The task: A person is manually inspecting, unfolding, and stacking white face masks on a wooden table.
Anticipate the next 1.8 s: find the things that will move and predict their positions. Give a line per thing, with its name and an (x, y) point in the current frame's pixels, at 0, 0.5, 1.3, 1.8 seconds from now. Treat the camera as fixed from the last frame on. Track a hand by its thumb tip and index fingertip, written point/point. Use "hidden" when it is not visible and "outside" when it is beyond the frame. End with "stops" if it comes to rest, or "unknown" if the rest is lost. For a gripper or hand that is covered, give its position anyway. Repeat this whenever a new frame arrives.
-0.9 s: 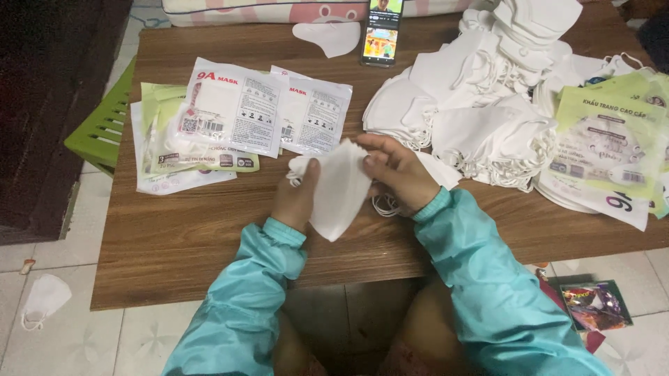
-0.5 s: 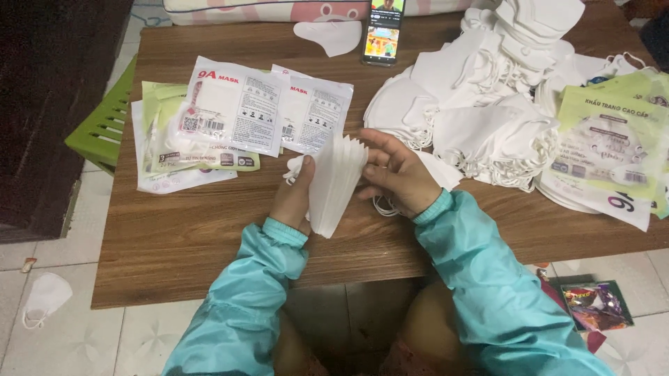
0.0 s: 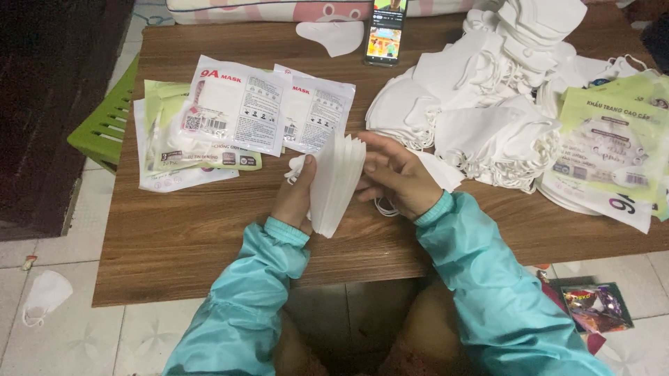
right hand: (368, 167)/(362, 134) (369, 165)/(361, 142) (367, 166)/(356, 168) (360, 176)/(359, 137)

